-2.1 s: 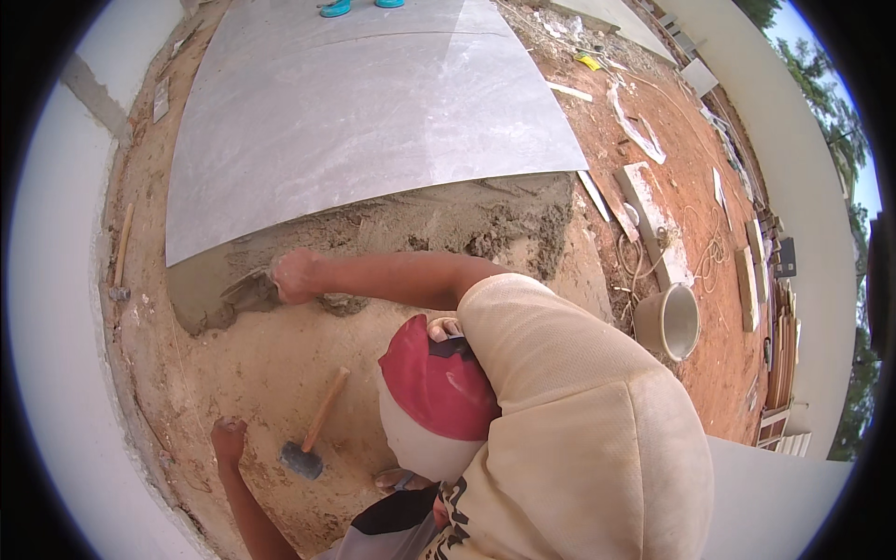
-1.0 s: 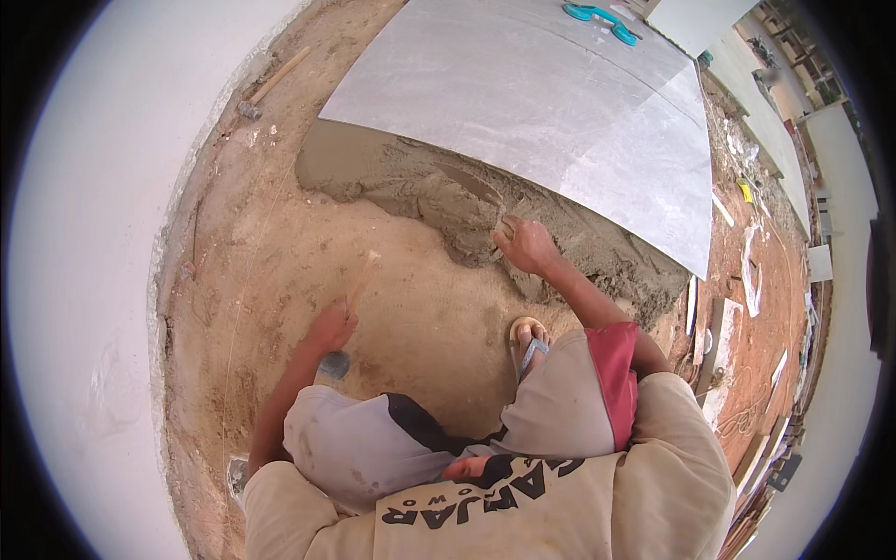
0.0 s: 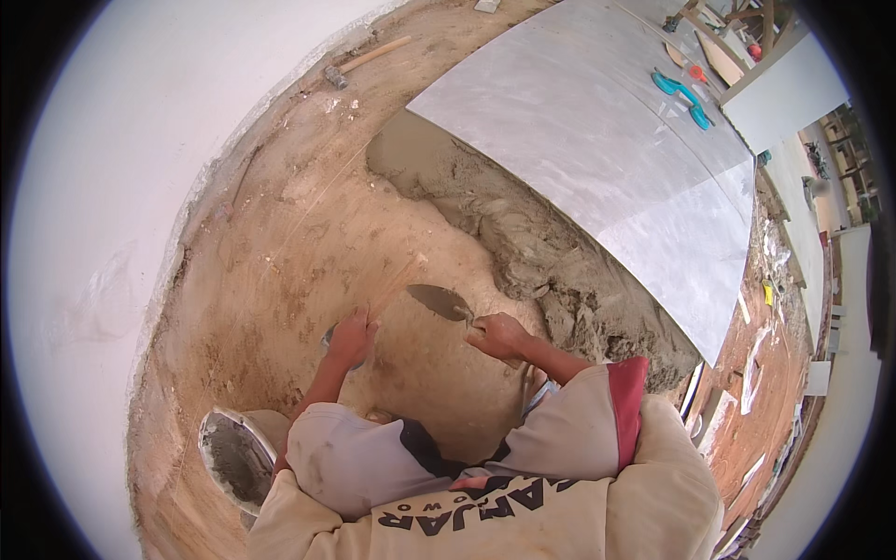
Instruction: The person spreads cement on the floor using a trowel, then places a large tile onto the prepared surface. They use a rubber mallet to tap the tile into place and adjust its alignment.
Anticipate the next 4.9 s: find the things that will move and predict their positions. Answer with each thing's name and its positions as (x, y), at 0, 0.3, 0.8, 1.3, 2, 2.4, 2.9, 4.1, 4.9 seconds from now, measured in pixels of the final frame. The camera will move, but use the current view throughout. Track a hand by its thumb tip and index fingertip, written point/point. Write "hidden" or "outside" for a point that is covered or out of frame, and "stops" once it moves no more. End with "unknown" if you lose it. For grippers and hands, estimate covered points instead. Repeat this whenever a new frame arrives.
steel trowel with wooden handle: (451, 307) (462, 336) stops
black rubber mallet with wooden handle: (364, 325) (391, 316) (459, 271) (489, 264) (565, 254) (672, 288) (700, 277) (702, 233) (658, 145)
left hand: (376, 323)/(365, 312) (413, 329)/(407, 315) (295, 247)/(272, 231) (263, 264)/(255, 260) (380, 201)/(375, 188) (577, 228)/(578, 207) (652, 236)/(649, 207) (612, 96)/(603, 78) (585, 115)/(578, 94)
right hand: (470, 335)/(480, 328) (450, 317)/(448, 291) (494, 310)/(504, 300) (517, 309)/(529, 297) (575, 309)/(576, 316) (659, 323)/(652, 328) (691, 298)/(685, 306) (692, 250)/(696, 261) (653, 153)/(652, 170)

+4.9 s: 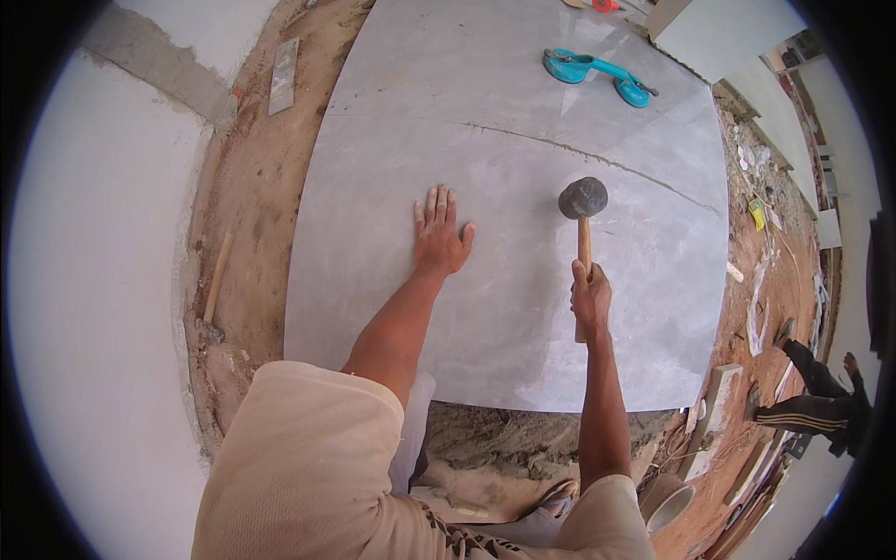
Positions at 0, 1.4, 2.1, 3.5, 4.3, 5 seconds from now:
black rubber mallet with wooden handle: (584, 227) (527, 176) (745, 351) (704, 471) (739, 399) (710, 218)
left hand: (470, 225)/(449, 192) (471, 226)/(449, 193) (466, 219)/(445, 186) (456, 207)/(434, 175) (454, 208)/(432, 177) unknown
right hand: (578, 260)/(581, 273) (540, 198)/(553, 205) (635, 365)/(629, 356) (660, 450)/(657, 447) (690, 415)/(677, 413) (652, 249)/(659, 256)

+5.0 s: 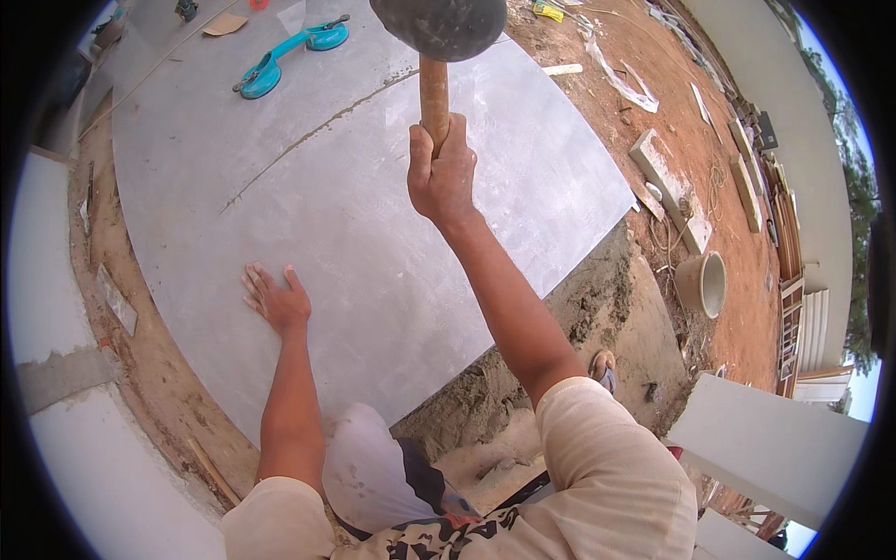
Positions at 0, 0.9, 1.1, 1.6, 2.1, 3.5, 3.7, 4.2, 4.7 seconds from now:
black rubber mallet with wooden handle: (435, 59) (407, 217) (389, 220) (226, 306) (168, 364) (154, 264) (207, 237) (601, 277) (614, 304)
right hand: (411, 141)/(430, 136) (423, 260)/(438, 263) (409, 258)/(426, 257) (286, 344)/(303, 329) (225, 382)/(230, 360) (202, 294)/(221, 283) (254, 287)/(276, 281) (584, 300)/(569, 301) (605, 321)/(589, 320)

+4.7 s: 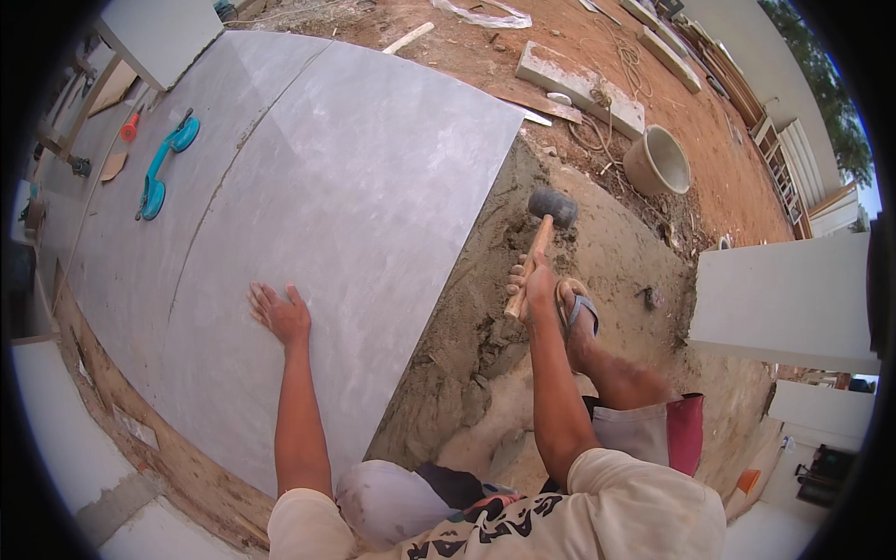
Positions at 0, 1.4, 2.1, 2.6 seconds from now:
black rubber mallet with wooden handle: (545, 230) (541, 191) (465, 190) (356, 176)
left hand: (282, 291)/(255, 290) (274, 273)/(244, 275) (222, 238)/(195, 244) (218, 235)/(195, 239)
right hand: (543, 252)/(525, 259) (521, 220)/(503, 230) (465, 230)/(463, 249) (375, 213)/(389, 231)

